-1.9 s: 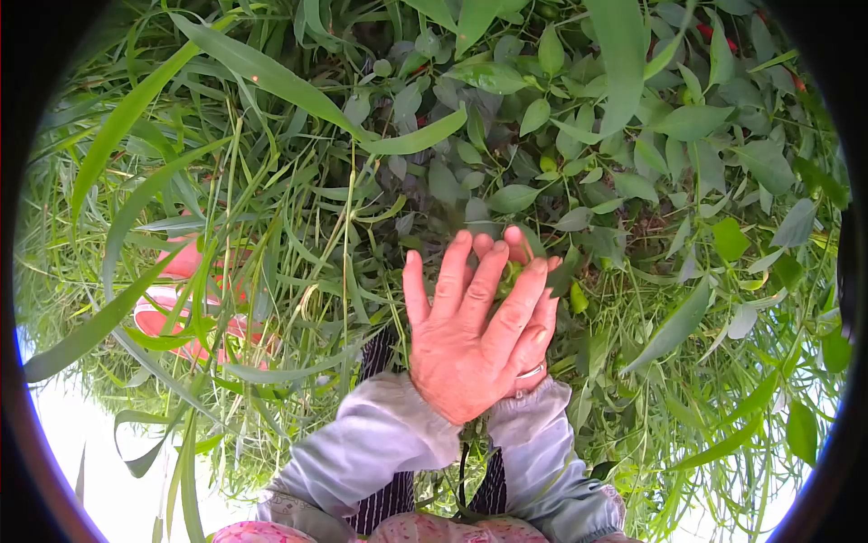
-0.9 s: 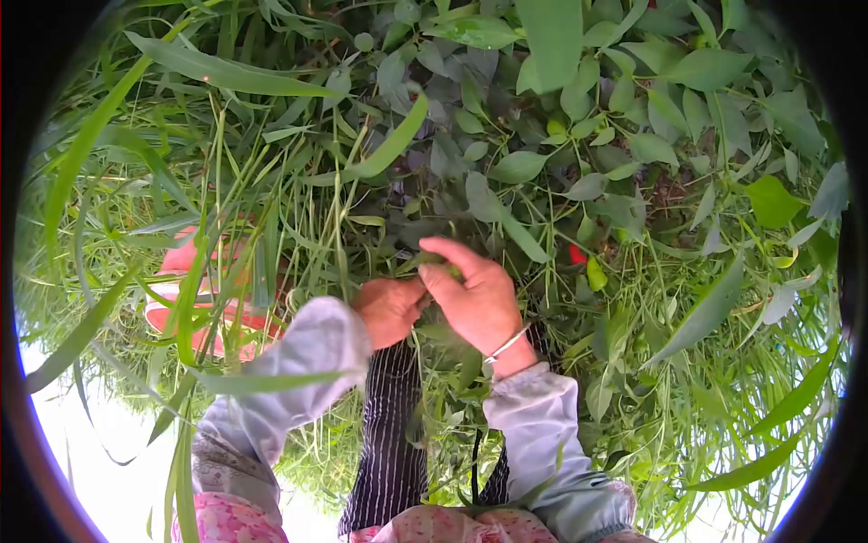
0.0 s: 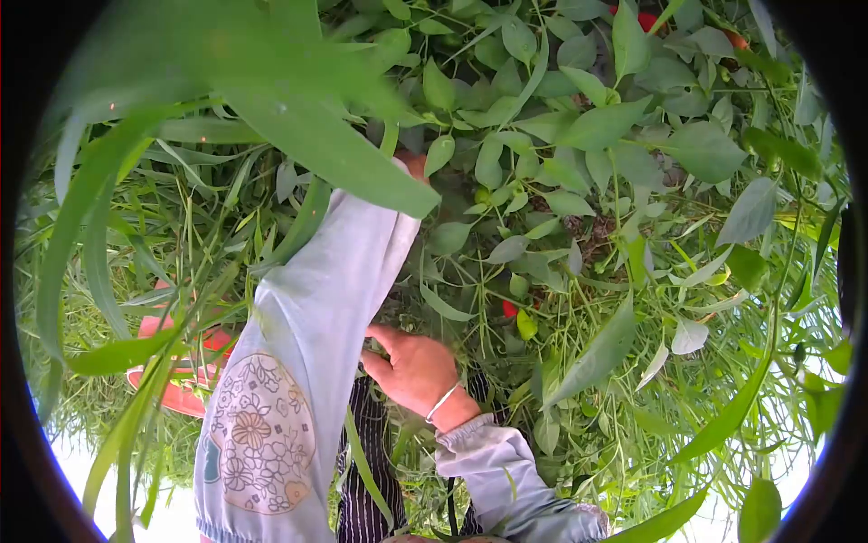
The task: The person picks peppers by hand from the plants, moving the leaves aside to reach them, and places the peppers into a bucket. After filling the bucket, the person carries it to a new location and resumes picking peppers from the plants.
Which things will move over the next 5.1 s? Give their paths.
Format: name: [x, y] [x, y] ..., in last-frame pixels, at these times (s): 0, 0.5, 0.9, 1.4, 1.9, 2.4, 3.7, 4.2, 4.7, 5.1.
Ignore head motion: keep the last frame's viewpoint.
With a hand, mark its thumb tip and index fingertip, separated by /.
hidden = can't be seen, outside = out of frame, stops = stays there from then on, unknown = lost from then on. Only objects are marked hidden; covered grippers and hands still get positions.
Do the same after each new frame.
handful of mostly green peppers: [387, 337] [391, 342] [412, 341] [401, 324] [400, 328] [401, 323] [380, 347] [181, 429] hidden hidden
left hand: [415, 180]/[414, 166] [415, 205]/[407, 185] [415, 345]/[419, 299] [253, 256]/[273, 216] [145, 219]/[165, 185] [327, 240]/[322, 234] [414, 381]/[386, 334] [405, 381]/[372, 339] [424, 386]/[410, 350] [436, 414]/[416, 375]
right hand: [365, 353]/[370, 330] [375, 325]/[369, 312] [436, 298]/[399, 311] [420, 296]/[396, 299] [415, 302]/[397, 301] [421, 295]/[395, 298] [377, 334]/[372, 319] [171, 450]/[179, 426] [323, 367]/[321, 367] [356, 349]/[378, 340]

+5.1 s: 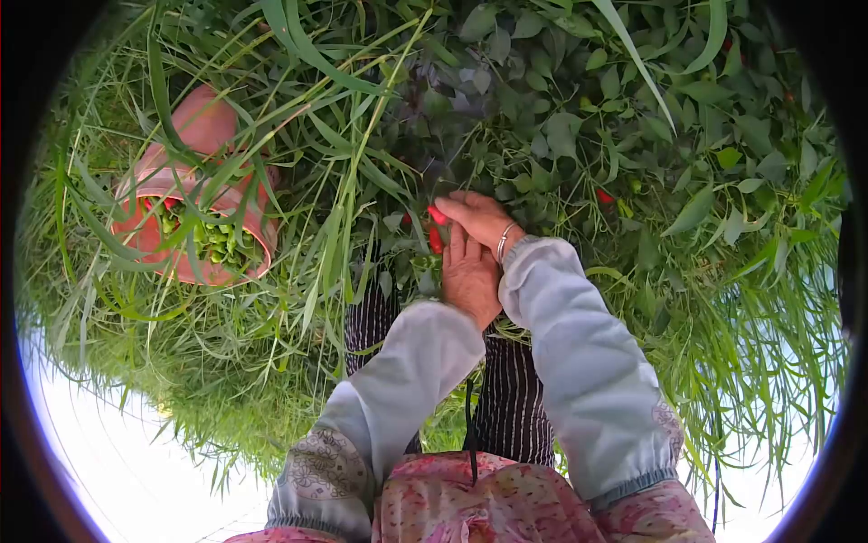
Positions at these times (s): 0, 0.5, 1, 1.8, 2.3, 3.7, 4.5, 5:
small bunch of red peppers: [437, 217] [448, 209] [482, 207] [496, 216] [487, 202] [504, 242] hidden hidden
left hand: [501, 273]/[493, 231] [443, 274]/[448, 243] [492, 295]/[481, 270] [424, 272]/[421, 254] [505, 282]/[495, 264] [515, 249]/[505, 245] [397, 197]/[405, 177] [456, 273]/[474, 251]
right hand: [438, 194]/[446, 197] [467, 198]/[461, 211] [499, 191]/[479, 198] [495, 212]/[490, 196] [501, 197]/[484, 198] [509, 197]/[501, 214] [534, 193]/[528, 208] [543, 203]/[531, 203]

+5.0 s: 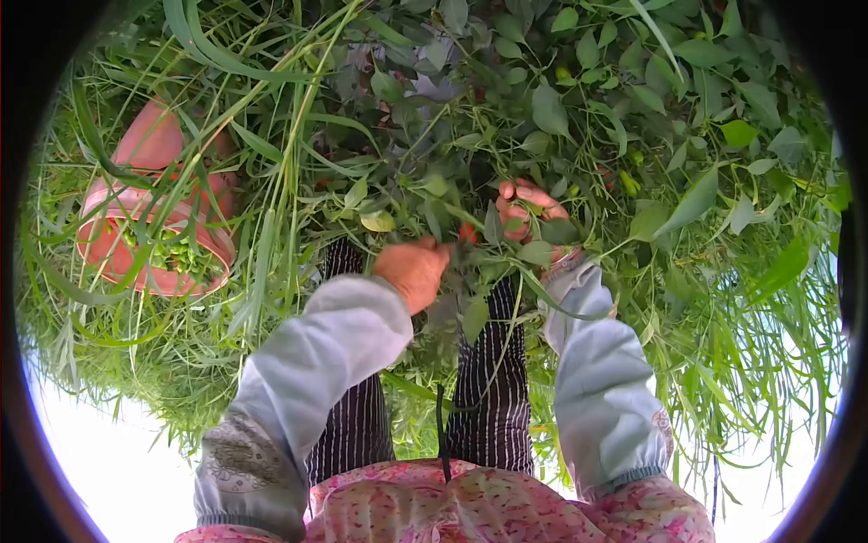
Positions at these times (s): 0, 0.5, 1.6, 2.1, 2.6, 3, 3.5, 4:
small bunch of red peppers: hidden hidden [420, 313] [193, 333] [159, 274] hidden hidden hidden
left hand: [427, 274]/[447, 249] [420, 253]/[424, 240] [450, 331]/[451, 312] [182, 310]/[188, 304] [159, 292]/[144, 259] [309, 217]/[317, 184] unknown
right hand: [521, 193]/[507, 193] [517, 189]/[507, 193] [455, 203]/[439, 188] [453, 211]/[452, 197] [704, 17]/outside [638, 62]/[654, 47] [715, 17]/outside unknown

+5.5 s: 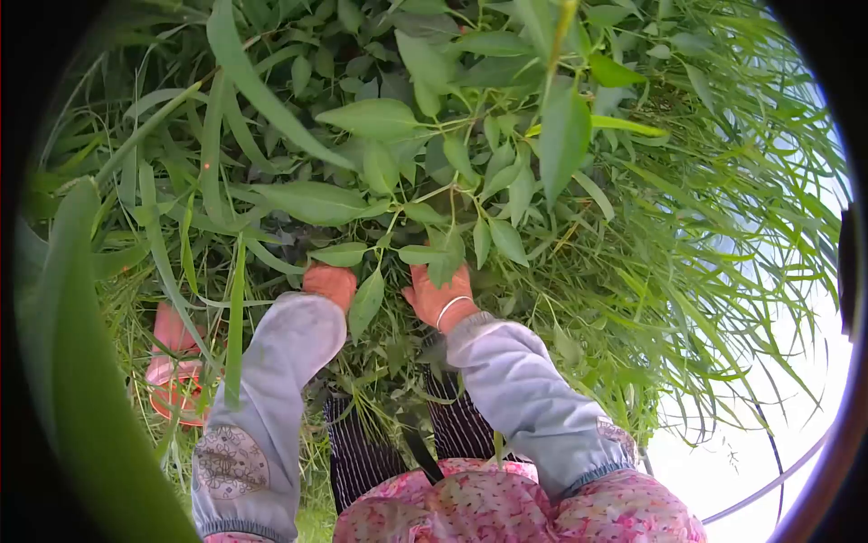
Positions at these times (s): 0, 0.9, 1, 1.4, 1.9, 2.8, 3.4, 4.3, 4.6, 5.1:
leafy pepper plant branch: [420, 190] [420, 190] [420, 190] [420, 190] [420, 190] outside [495, 2] [423, 25] outside outside
left hand: [342, 276]/[341, 266] [395, 292]/[409, 275] [390, 296]/[403, 279] [395, 299]/[406, 284] [400, 275]/[404, 255] [475, 2]/outside outside [314, 95]/outside [305, 161]/[290, 103] outside
right hand: [411, 291]/[415, 256] [410, 348]/[403, 325] [425, 352]/[413, 333] [426, 277]/[430, 274] [479, 265]/[473, 270] [529, 265]/[524, 277] [525, 167]/[517, 151] [457, 24]/[440, 33] outside outside

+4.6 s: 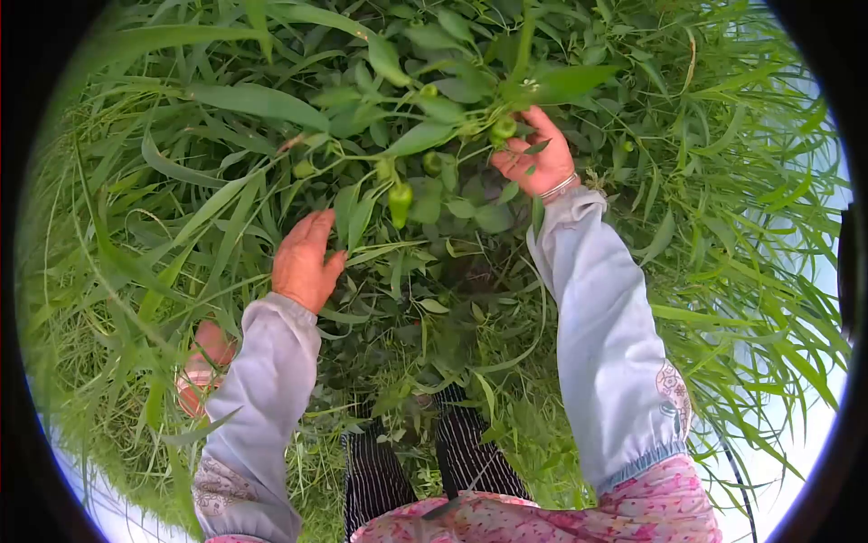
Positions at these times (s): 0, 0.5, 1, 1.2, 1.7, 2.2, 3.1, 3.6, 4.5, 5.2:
leafy pepper plant branch: [448, 136] [513, 66] [438, 64] [432, 96] [542, 142] [506, 208] [546, 221] [489, 189] [496, 180] [495, 183]
left hand: [340, 257]/[332, 213] [364, 134]/[373, 120] [496, 93]/[461, 91] [490, 149]/[475, 156] [367, 134]/[377, 131] [414, 222]/[423, 206] [452, 212]/[462, 178] [465, 260]/[464, 245] [469, 216]/[467, 200] [476, 241]/[469, 231]
right hand: [523, 105]/[512, 110] [530, 74]/[504, 76] [483, 94]/[460, 95] [482, 99]/[464, 100] [534, 130]/[510, 120] [525, 162]/[513, 169] [529, 165]/[520, 173] [493, 169]/[469, 164] [488, 191]/[479, 170] [497, 188]/[484, 173]

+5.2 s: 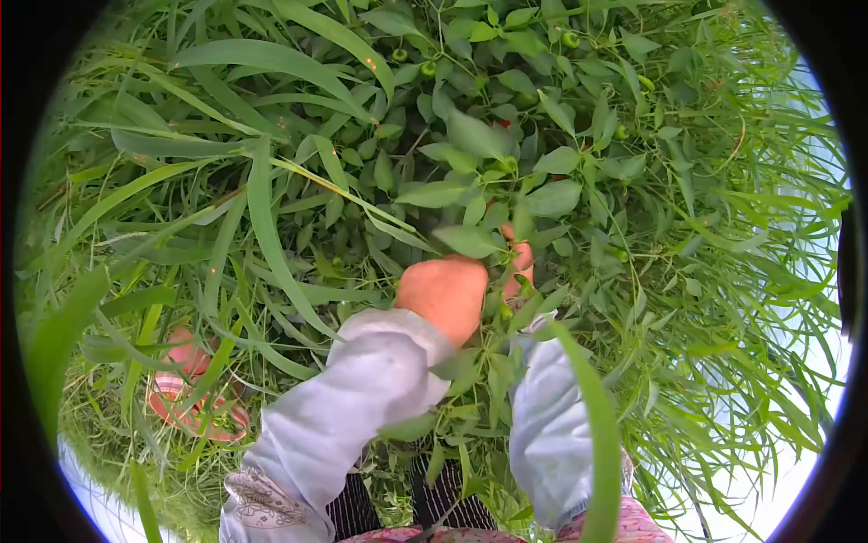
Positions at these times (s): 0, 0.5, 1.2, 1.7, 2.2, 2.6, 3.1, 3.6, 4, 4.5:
pink plastic bucket: [194, 396] [194, 396] [194, 396] [194, 396] [194, 396] [194, 396] [189, 407] [206, 391] [205, 394] [195, 493]
handful of green peppers with a long red pepper: hidden hidden [423, 248] [373, 318] [248, 448] [219, 442] hidden hidden hidden hidden
leafy pepper plant branch: [495, 231] [510, 225] [484, 217] [482, 229] hidden hidden hidden hidden hidden hidden
left hand: [469, 299]/[462, 287] [463, 204]/[458, 196] [459, 230]/[459, 214] [381, 282]/[400, 287] [237, 424]/[251, 413] [212, 437]/[211, 429] [167, 424]/[160, 417] [226, 436]/[220, 426] [223, 445]/[217, 430] [201, 539]/[196, 524]
right hand: [498, 240]/[485, 221] [507, 231]/[482, 218] [479, 247]/[460, 230] [498, 227]/[486, 210] [381, 394]/[376, 395] [221, 465]/[224, 448] [191, 419]/[183, 397] [188, 391]/[180, 372] [192, 387]/[186, 373] [204, 504]/[205, 486]

